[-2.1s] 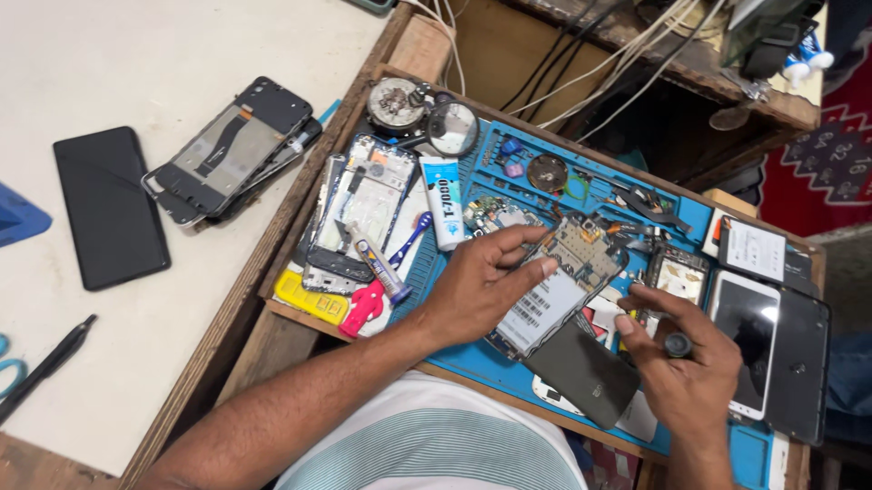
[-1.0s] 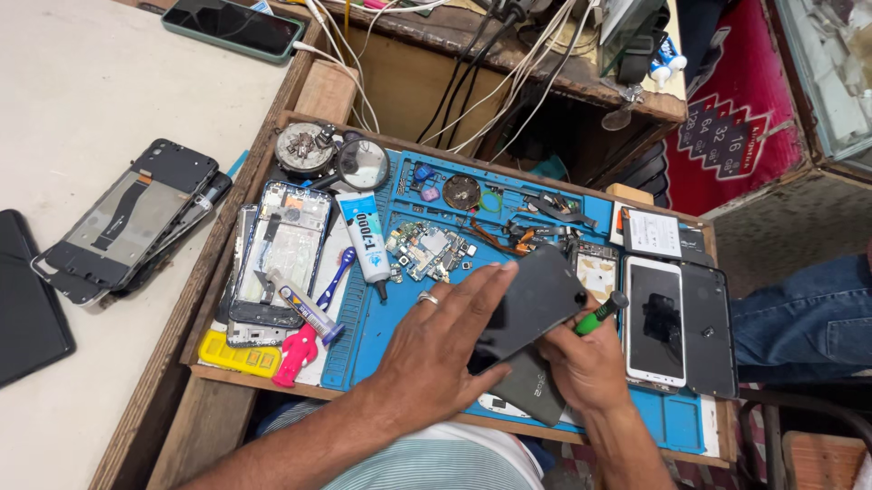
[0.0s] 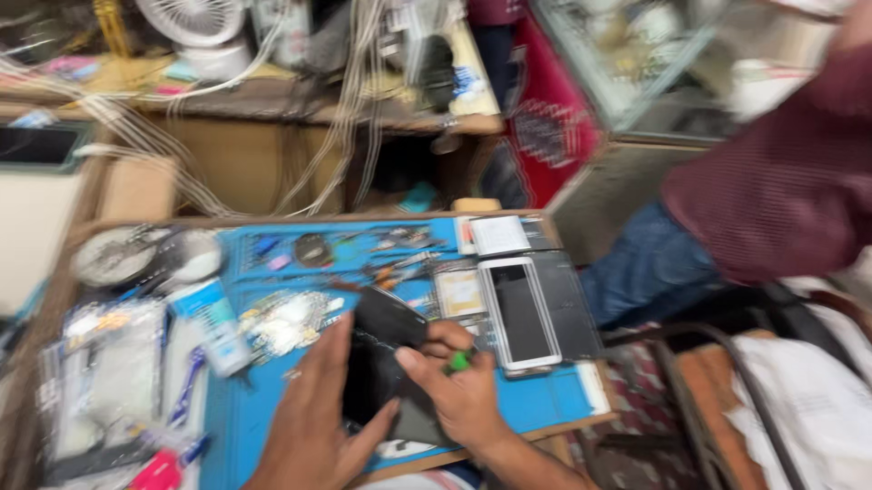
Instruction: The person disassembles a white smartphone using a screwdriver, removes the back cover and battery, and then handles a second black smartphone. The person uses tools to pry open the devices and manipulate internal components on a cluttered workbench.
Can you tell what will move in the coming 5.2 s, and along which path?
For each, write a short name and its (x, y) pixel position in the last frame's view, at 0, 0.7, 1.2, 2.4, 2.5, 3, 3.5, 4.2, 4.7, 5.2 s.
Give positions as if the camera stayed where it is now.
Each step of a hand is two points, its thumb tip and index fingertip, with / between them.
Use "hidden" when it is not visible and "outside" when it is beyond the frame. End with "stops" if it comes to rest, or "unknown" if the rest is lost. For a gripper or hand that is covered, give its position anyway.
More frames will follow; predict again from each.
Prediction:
opened smartphone with exposed circuit board and white label: (375, 361) (384, 376) (386, 380) (393, 393) (393, 393) (384, 365) (394, 358) (396, 357) (390, 363) (367, 373)
green and black screwdriver: (459, 361) (454, 379) (434, 383) (421, 384) (421, 385) (480, 346) (501, 332) (499, 322) (494, 325) (479, 324)
left hand: (386, 411)/(339, 321) (348, 362)/(408, 378) (352, 354)/(409, 382) (378, 367)/(422, 370) (379, 368)/(423, 370) (347, 349)/(403, 341) (351, 347)/(407, 343) (354, 347)/(395, 338) (354, 352)/(380, 325) (337, 356)/(358, 328)
right hand: (409, 351)/(418, 343) (403, 369)/(419, 306) (400, 360)/(418, 309) (402, 353)/(413, 312) (404, 352)/(413, 311) (434, 328)/(444, 287) (448, 330)/(447, 297) (448, 330)/(444, 298) (443, 334)/(438, 305) (440, 323)/(424, 310)

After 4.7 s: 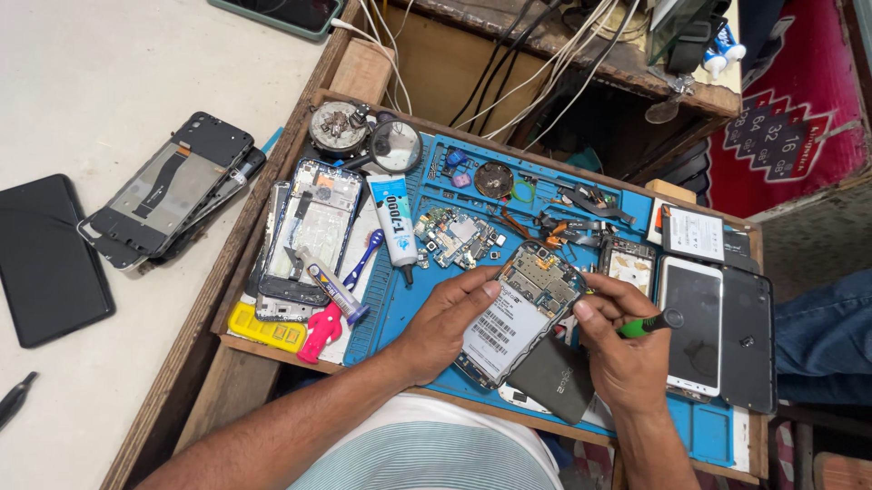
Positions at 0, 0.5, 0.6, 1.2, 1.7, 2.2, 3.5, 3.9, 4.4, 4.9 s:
opened smartphone with exposed circuit board and white label: (519, 314) (493, 314) (483, 308) (468, 312) (496, 330) (455, 318) (441, 309) (434, 322) (428, 354) (446, 354)
green and black screwdriver: (643, 325) (622, 317) (589, 323) (545, 329) (598, 196) (594, 192) (517, 360) (626, 329) (625, 342) (542, 368)
dark gray phone back cover: (552, 377) (552, 377) (552, 377) (552, 377) (552, 377) (552, 377) (512, 351) (625, 334) (615, 302) (613, 296)
left hand: (495, 290)/(523, 275) (478, 287)/(501, 270) (465, 286)/(490, 270) (447, 296)/(462, 279) (472, 315)/(488, 299) (445, 316)/(455, 272) (431, 325)/(433, 276) (426, 310)/(440, 280) (419, 396)/(444, 317) (455, 396)/(470, 314)
right hand: (583, 310)/(586, 280) (581, 299)/(565, 279) (564, 305)/(552, 287) (555, 313)/(544, 286) (583, 195)/(591, 192) (578, 191)/(584, 191) (510, 362)/(524, 322) (601, 330)/(631, 278) (602, 334)/(605, 296) (530, 378)/(529, 348)

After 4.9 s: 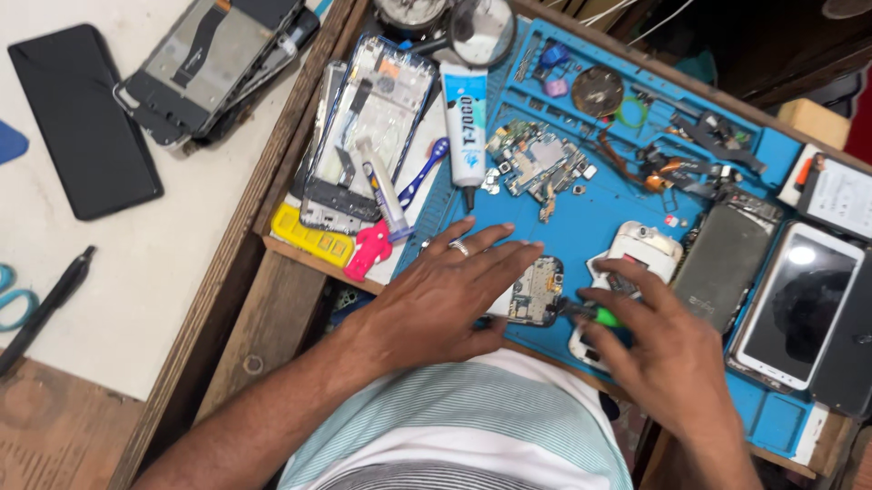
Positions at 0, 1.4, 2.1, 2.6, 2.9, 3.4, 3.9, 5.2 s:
opened smartphone with exposed circuit board and white label: (497, 286) (511, 289) (510, 289) (499, 282) (482, 257) (487, 250) (501, 255) (501, 272)
green and black screwdriver: (597, 314) (662, 267) (641, 260) (670, 275) (565, 312) (660, 274) (605, 227) (650, 220)
left hand: (500, 328)/(532, 248) (533, 338)/(563, 245) (530, 346)/(561, 249) (513, 334)/(551, 257) (494, 302)/(536, 231) (513, 296)/(560, 228) (524, 303)/(570, 209) (537, 322)/(529, 245)
right hand: (582, 323)/(586, 291) (647, 273)/(721, 247) (622, 263)/(682, 221) (633, 288)/(719, 251) (560, 320)/(578, 267) (634, 289)/(682, 233) (569, 260)/(576, 248) (621, 235)/(708, 208)

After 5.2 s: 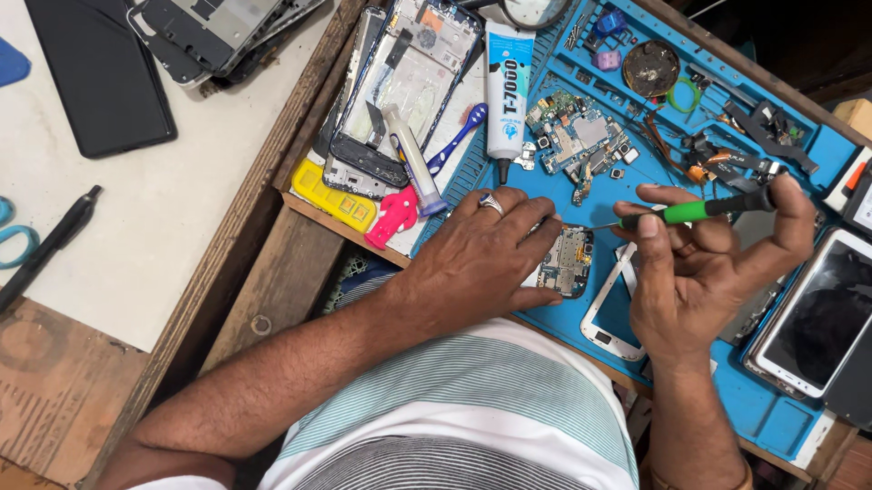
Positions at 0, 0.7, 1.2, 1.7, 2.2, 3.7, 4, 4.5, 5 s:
opened smartphone with exposed circuit board and white label: (520, 253) (519, 252) (519, 253) (515, 254) (524, 261) (566, 262) stops
green and black screwdriver: (685, 212) (651, 219) (649, 218) (640, 210) (713, 201) (647, 193) stops
left hand: (552, 307)/(553, 227) (552, 307)/(551, 228) (549, 312)/(552, 225) (537, 311)/(544, 219) (539, 316)/(555, 230) (569, 257)/(564, 172) (556, 255)/(553, 179) (554, 256)/(548, 189) (552, 256)/(548, 194)
right hand: (651, 226)/(753, 205) (613, 226)/(714, 199) (611, 228)/(713, 189) (602, 233)/(699, 195) (665, 225)/(810, 191) (635, 247)/(612, 239) (638, 244)/(614, 230) stops

